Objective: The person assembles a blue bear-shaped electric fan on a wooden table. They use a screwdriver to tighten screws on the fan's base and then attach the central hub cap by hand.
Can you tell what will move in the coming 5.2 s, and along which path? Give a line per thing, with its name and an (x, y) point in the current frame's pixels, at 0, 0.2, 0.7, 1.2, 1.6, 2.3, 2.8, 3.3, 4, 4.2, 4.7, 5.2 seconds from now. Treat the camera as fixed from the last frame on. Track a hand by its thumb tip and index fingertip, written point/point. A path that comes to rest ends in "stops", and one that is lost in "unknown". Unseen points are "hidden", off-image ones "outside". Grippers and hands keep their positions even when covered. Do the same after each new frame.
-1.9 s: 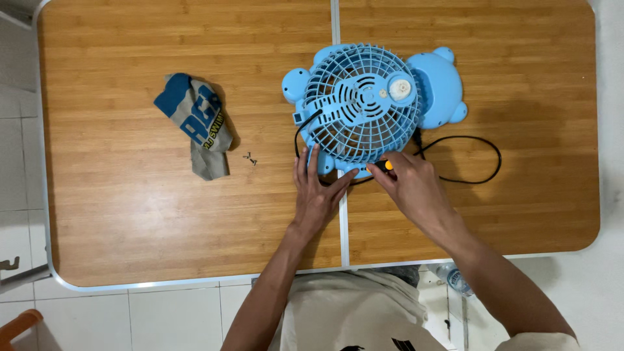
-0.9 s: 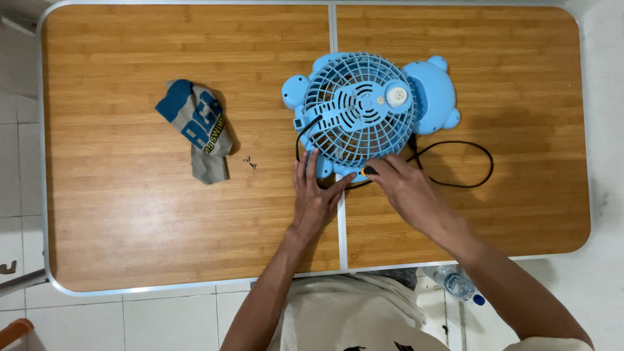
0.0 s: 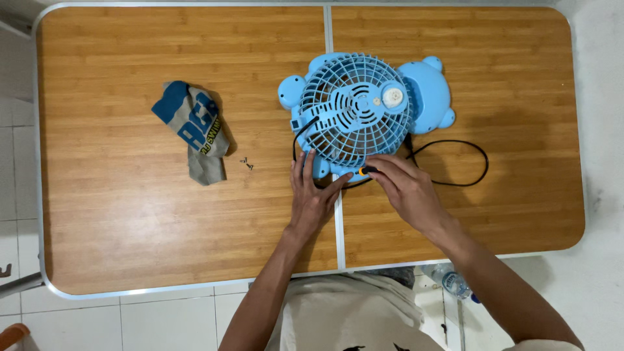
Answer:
right hand: (370, 178)/(366, 162) (359, 190)/(356, 171) (367, 177)/(364, 156) (366, 178)/(367, 150) (368, 177)/(371, 158) (373, 176)/(378, 158) (360, 181)/(360, 167) (363, 182)/(357, 164) (370, 177)/(370, 163) (366, 181)/(368, 166) (369, 177)/(369, 164) (375, 176)/(376, 164)

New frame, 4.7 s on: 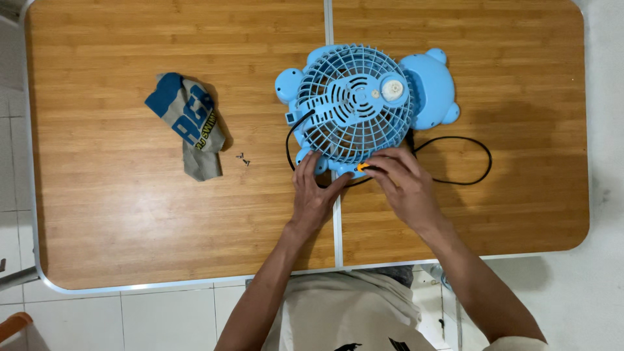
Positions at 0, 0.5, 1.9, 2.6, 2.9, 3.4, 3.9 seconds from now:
right hand: (369, 173)/(370, 159) (375, 172)/(377, 159) (364, 177)/(361, 155) (364, 180)/(358, 170) (364, 182)/(365, 167) (367, 174)/(377, 152) (370, 173)/(378, 156)

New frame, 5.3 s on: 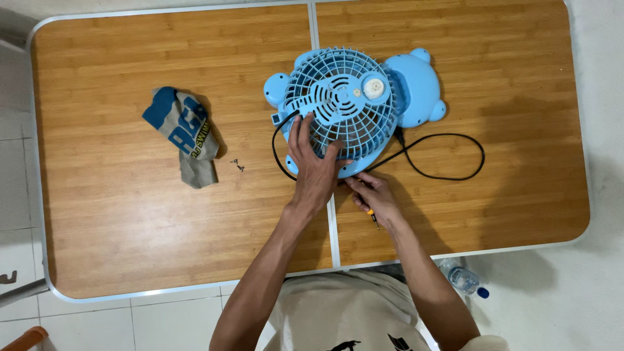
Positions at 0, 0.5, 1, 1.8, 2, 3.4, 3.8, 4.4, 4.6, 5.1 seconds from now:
orange and black screwdriver: (367, 207) (366, 207) (365, 208) (379, 180) (374, 178) (372, 172) (374, 173) (412, 156) (410, 136) (413, 133)
left hand: (349, 158)/(340, 146) (351, 154)/(343, 142) (351, 154)/(340, 145) (329, 183)/(328, 176) (329, 184)/(329, 173) (319, 173)/(336, 179) (322, 173)/(334, 175) (342, 173)/(331, 174) (340, 173)/(330, 172) (323, 171)/(317, 166)
right hand: (349, 181)/(344, 175) (351, 180)/(345, 176) (348, 180)/(345, 177) (359, 172)/(364, 158) (357, 168)/(363, 155) (354, 165)/(361, 159) (355, 164)/(362, 159) (396, 140)/(402, 133) (393, 120)/(414, 98) (397, 117)/(392, 102)

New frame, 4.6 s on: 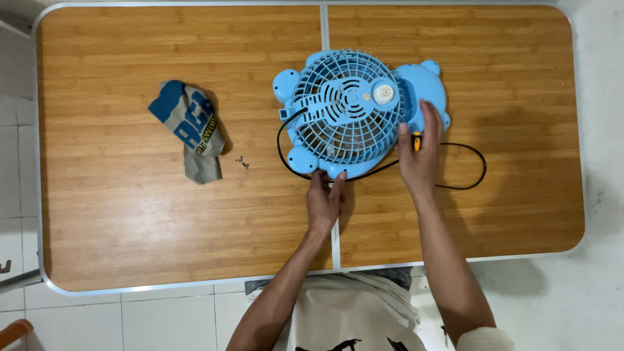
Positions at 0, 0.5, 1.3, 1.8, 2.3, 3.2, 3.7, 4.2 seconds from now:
orange and black screwdriver: (417, 142) (421, 140) (415, 152) (395, 153) (393, 154) (387, 153) (385, 156) (392, 152)
left hand: (345, 175)/(334, 174) (328, 172)/(321, 167) (347, 180)/(332, 158) (346, 175)/(344, 151) (343, 172)/(336, 143) stops
right hand: (401, 125)/(422, 105) (406, 123)/(401, 107) (411, 150)/(427, 140) (385, 158)/(397, 145) (386, 159)/(390, 145) (382, 162)/(383, 139) (381, 163)/(379, 143) (393, 157)/(385, 137)

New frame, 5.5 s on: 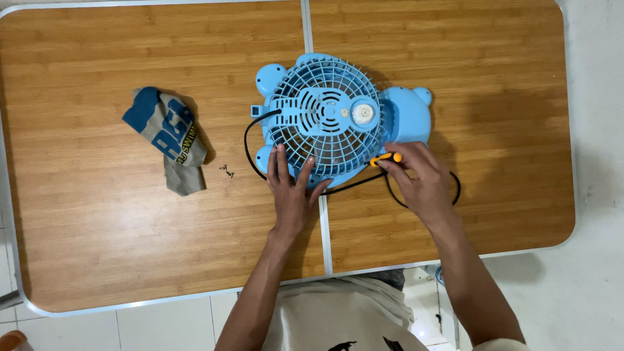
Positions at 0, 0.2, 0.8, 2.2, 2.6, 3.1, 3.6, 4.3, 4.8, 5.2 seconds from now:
right hand: (381, 166)/(388, 145) (378, 168)/(377, 153) (378, 172)/(379, 153) (372, 169)/(376, 153) (376, 165)/(379, 151) (389, 157)/(383, 142) (377, 164)/(376, 145) (378, 160)/(380, 147) (383, 158)/(389, 141) (385, 158)/(392, 142)

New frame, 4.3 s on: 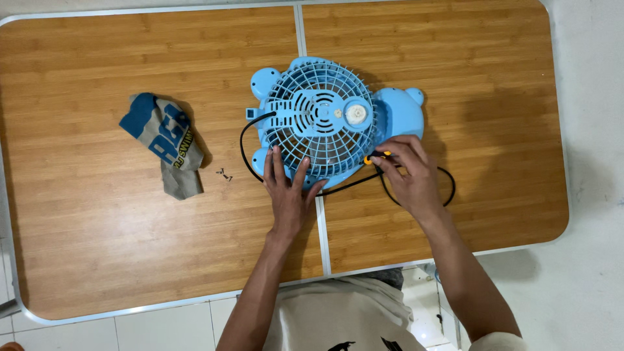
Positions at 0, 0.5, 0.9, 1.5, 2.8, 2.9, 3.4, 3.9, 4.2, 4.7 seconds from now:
right hand: (372, 161)/(375, 147) (377, 159)/(383, 141) (380, 158)/(386, 142) (366, 166)/(381, 148) (365, 166)/(375, 151) (368, 163)/(377, 147) (369, 168)/(371, 150) (372, 164)/(376, 147) (374, 164)/(378, 147) (368, 167)/(382, 152)

